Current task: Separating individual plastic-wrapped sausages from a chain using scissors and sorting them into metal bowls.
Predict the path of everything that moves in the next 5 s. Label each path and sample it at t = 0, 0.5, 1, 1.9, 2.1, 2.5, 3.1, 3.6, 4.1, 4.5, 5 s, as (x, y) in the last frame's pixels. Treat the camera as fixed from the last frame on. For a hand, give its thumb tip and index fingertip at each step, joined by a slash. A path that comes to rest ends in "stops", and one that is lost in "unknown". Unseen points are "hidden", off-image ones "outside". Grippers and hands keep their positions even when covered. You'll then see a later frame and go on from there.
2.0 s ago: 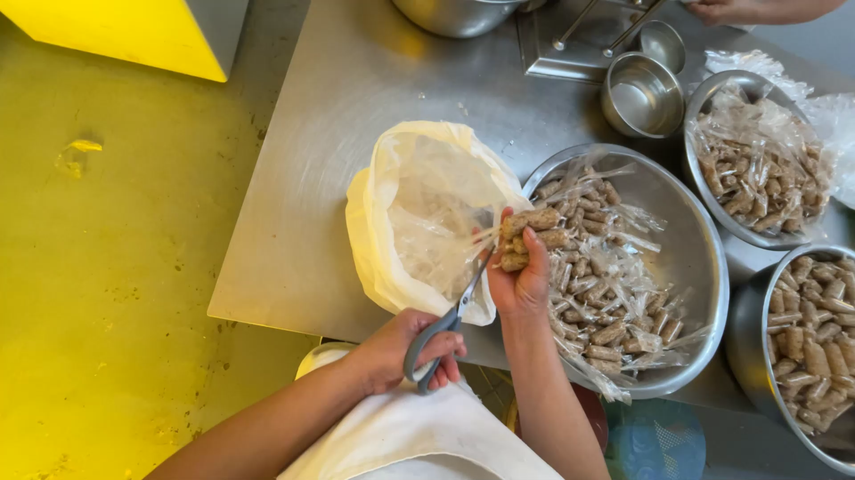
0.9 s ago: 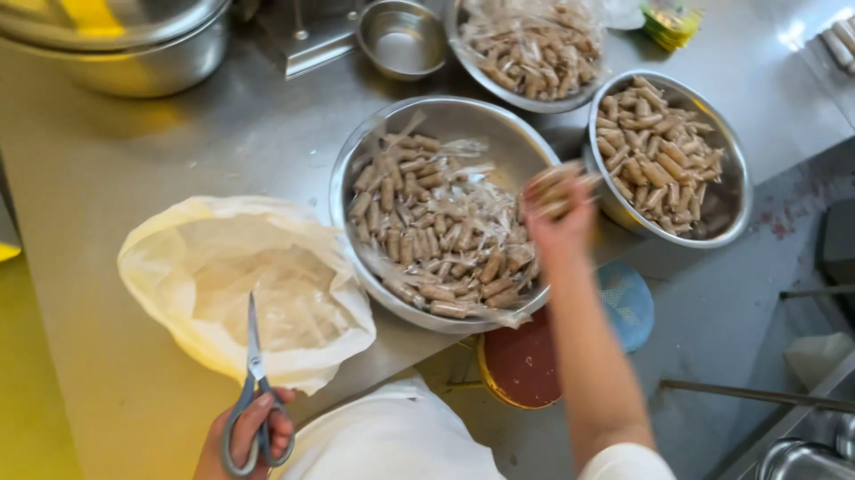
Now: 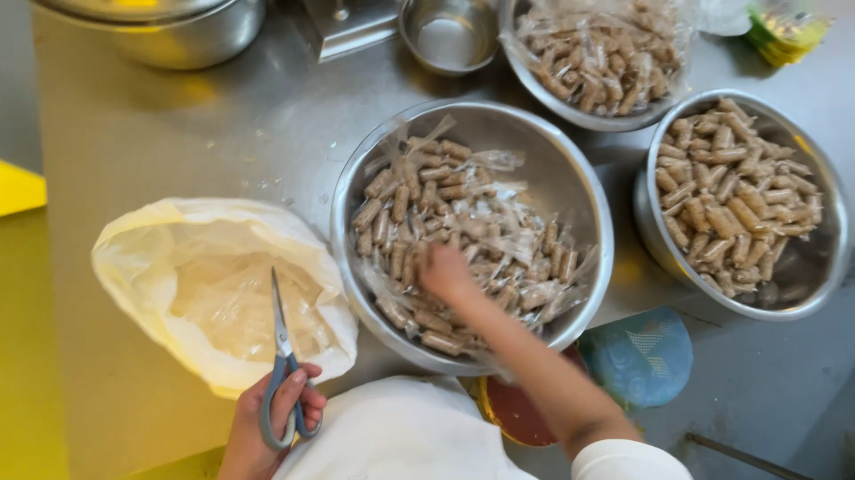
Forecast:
grey-handled scissors: (285, 355) (312, 334) (300, 344) (315, 341) (305, 344) (277, 393) (232, 408) (231, 406) (209, 400) (232, 406) (255, 395)
bunch of wrapped sausages: (427, 257) (403, 251) (484, 201) (419, 253) (425, 251) (381, 279) (309, 313) (298, 309) (307, 308) (301, 306) (311, 295)
left hand: (301, 371)/(318, 372) (329, 350)/(343, 354) (320, 359)/(330, 365) (335, 358)/(344, 361) (323, 363)/(332, 365) (274, 434)/(261, 442) (233, 450)/(236, 447) (233, 450)/(233, 451) (209, 444)/(218, 443) (230, 456)/(232, 449) (259, 435)/(249, 425)
right hand: (424, 258)/(431, 260) (402, 273)/(410, 246) (467, 220)/(484, 184) (418, 277)/(431, 248) (422, 269)/(435, 243) (369, 315)/(367, 277) (325, 342)/(305, 314) (309, 335)/(300, 302) (318, 337)/(301, 303) (309, 353)/(294, 313) (319, 326)/(317, 289)

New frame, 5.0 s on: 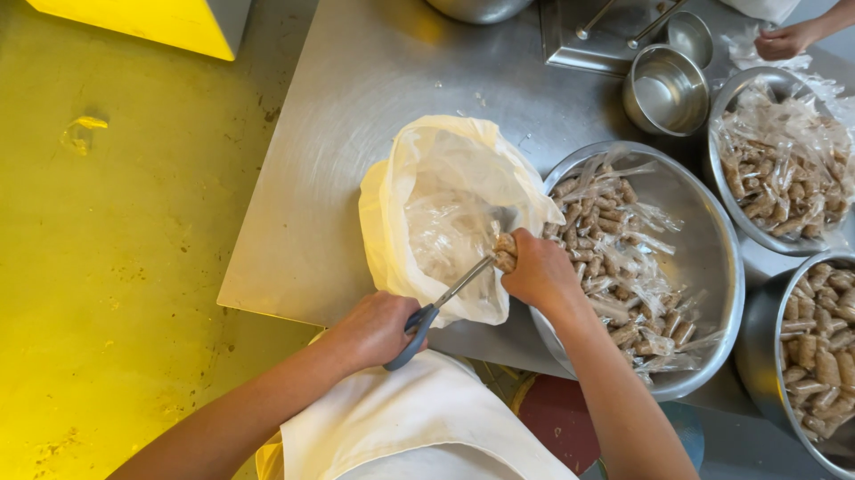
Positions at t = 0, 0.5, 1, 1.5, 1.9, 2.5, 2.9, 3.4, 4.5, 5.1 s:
grey-handled scissors: (433, 308) (426, 309) (451, 301) (485, 310) (482, 302) (482, 302) (480, 317) (471, 313) stops
bunch of wrapped sausages: (508, 252) (496, 259) (553, 214) (563, 209) (559, 223) (560, 222) (552, 213) (547, 218) (549, 237) (543, 236)
left hand: (429, 342)/(413, 329) (423, 342)/(417, 344) (456, 331)/(462, 342) (485, 344)/(488, 361) (481, 329)/(486, 353) (481, 330)/(486, 352) (483, 356)/(484, 366) (476, 341)/(468, 361) (467, 342)/(471, 365) (465, 337)/(469, 360)
right hand: (508, 279)/(508, 250) (511, 272)/(504, 257) (540, 219)/(548, 200) (553, 206)/(551, 189) (552, 225)/(556, 205) (571, 233)/(559, 189) (566, 215)/(550, 184) (561, 217)/(540, 189) (552, 240)/(552, 214) (548, 240)/(548, 211)

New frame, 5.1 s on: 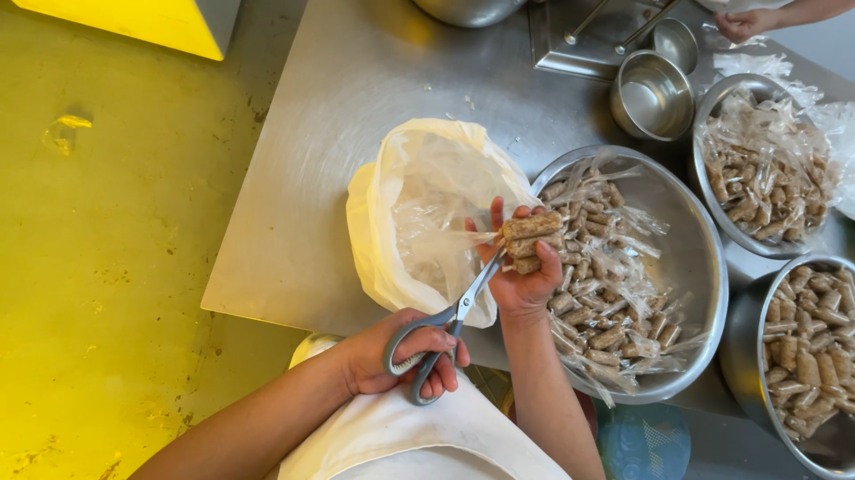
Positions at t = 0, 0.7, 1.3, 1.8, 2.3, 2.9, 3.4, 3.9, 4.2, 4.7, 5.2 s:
grey-handled scissors: (456, 313) (458, 295) (436, 293) (440, 289) (476, 290) (488, 294) (493, 296) (499, 294) (493, 293) (486, 292) (468, 312)
bunch of wrapped sausages: (532, 240) (521, 239) (520, 240) (681, 323) hidden hidden hidden hidden hidden hidden hidden
bunch of wrapped sausages: hidden hidden hidden hidden hidden hidden hidden (561, 310) (630, 271) (540, 254) (561, 269)
left hand: (454, 341)/(458, 364) (464, 320)/(466, 339) (446, 313)/(444, 329) (442, 311)/(445, 323) (480, 311)/(480, 321) (498, 315)/(497, 324) (505, 318)/(505, 327) (511, 316)/(511, 325) (506, 314)/(506, 323) (498, 314)/(496, 322) (454, 344)/(438, 347)
right hand: (537, 243)/(537, 215) (532, 240)/(529, 213) (531, 235)/(531, 217) (710, 323)/(694, 310) (618, 345)/(604, 332) (570, 328)/(559, 306) (576, 318)/(557, 301) (579, 330)/(561, 307) (613, 290)/(619, 274) (527, 266)/(556, 246) (537, 288)/(548, 260)

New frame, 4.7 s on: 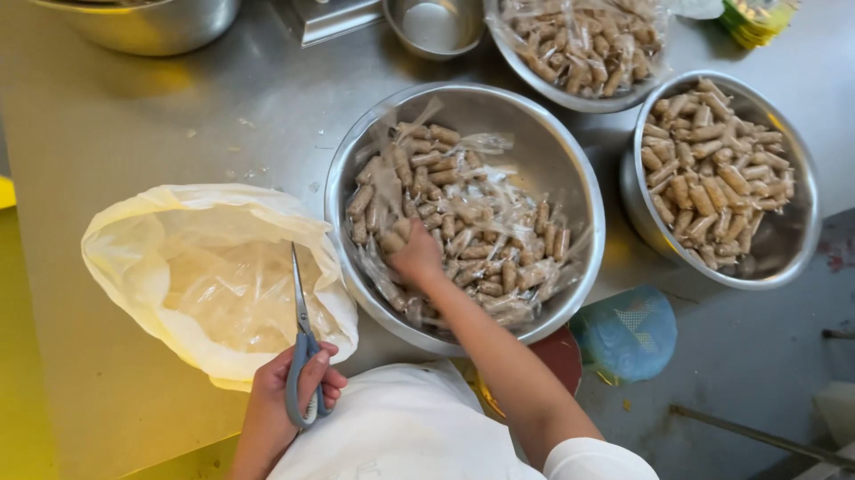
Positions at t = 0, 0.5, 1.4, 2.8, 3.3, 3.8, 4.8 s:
grey-handled scissors: (305, 335) (271, 379) (244, 396) (249, 393) (226, 395) (203, 355) (240, 396)
bunch of wrapped sausages: (397, 236) (370, 266) (310, 308) (307, 306) (313, 315) (304, 276) (312, 232)
left hand: (324, 351)/(336, 355) (268, 423)/(254, 435) (248, 439)/(235, 438) (245, 437)/(252, 432) (246, 398)/(236, 419) (214, 388)/(230, 377) (247, 430)/(265, 440)
right hand: (387, 257)/(411, 218) (351, 302)/(360, 261) (320, 338)/(303, 300) (320, 333)/(315, 300) (324, 336)/(319, 311) (292, 301)/(280, 253) (302, 228)/(301, 207)

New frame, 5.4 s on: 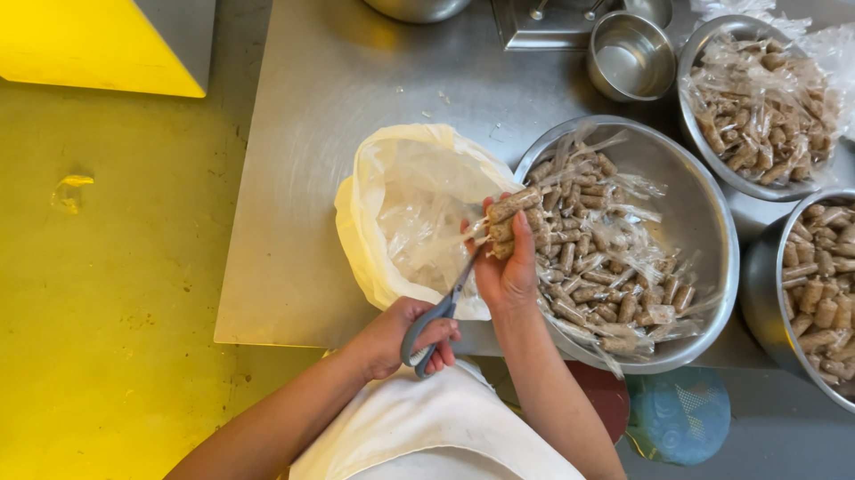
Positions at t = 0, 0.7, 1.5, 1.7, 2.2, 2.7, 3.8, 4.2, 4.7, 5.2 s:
grey-handled scissors: (448, 303) (450, 312) (427, 311) (435, 317) (418, 314) (416, 310) hidden (334, 215) (348, 240) (424, 212)
white plastic bag: (423, 223) (423, 223) (423, 223) (423, 223) (423, 223) (423, 223) (423, 223) (426, 224) (436, 230) (433, 249)
bunch of wrapped sausages: (514, 221) (518, 234) (523, 238) (520, 239) (502, 252) (487, 269) hidden hidden hidden hidden
left hand: (458, 326)/(457, 339) (456, 339)/(461, 353) (434, 340)/(436, 350) (437, 348)/(440, 358) (425, 346)/(418, 347) (418, 342)/(404, 340) unknown
right hand: (522, 213)/(508, 195) (518, 230)/(513, 217) (502, 236)/(520, 226) (505, 234)/(519, 227) (473, 262)/(496, 244) (476, 280)/(486, 256) (672, 267)/(684, 249) (509, 254)/(517, 211) (434, 327)/(417, 312) (483, 246)/(519, 210)

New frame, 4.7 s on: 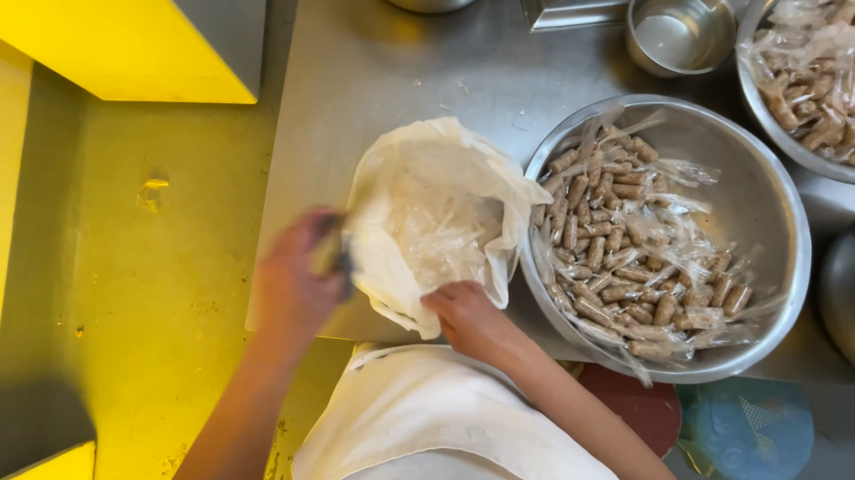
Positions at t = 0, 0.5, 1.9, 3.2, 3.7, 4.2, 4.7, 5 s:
grey-handled scissors: (342, 235) (412, 206) (446, 163) (466, 260) (484, 273) (467, 263) (457, 300) (447, 293)
white plastic bag: (441, 224) (436, 243) (434, 198) stops
bunch of wrapped sausages: hidden hidden hidden (634, 219) (596, 219) (677, 192) (614, 199) (544, 222)
left hand: (348, 270)/(341, 215) (408, 191)/(406, 168) (438, 202)/(446, 160) (465, 290)/(460, 255) (474, 302)/(476, 263) (458, 294)/(460, 250) (464, 336)/(447, 311) (445, 332)/(432, 317)
right hand: (439, 322)/(422, 307) (490, 240)/(526, 202) (572, 291)/(568, 278) (621, 232)/(625, 215) (581, 234)/(593, 217) (661, 203)/(682, 189) (589, 223)/(606, 194) (528, 257)/(535, 211)

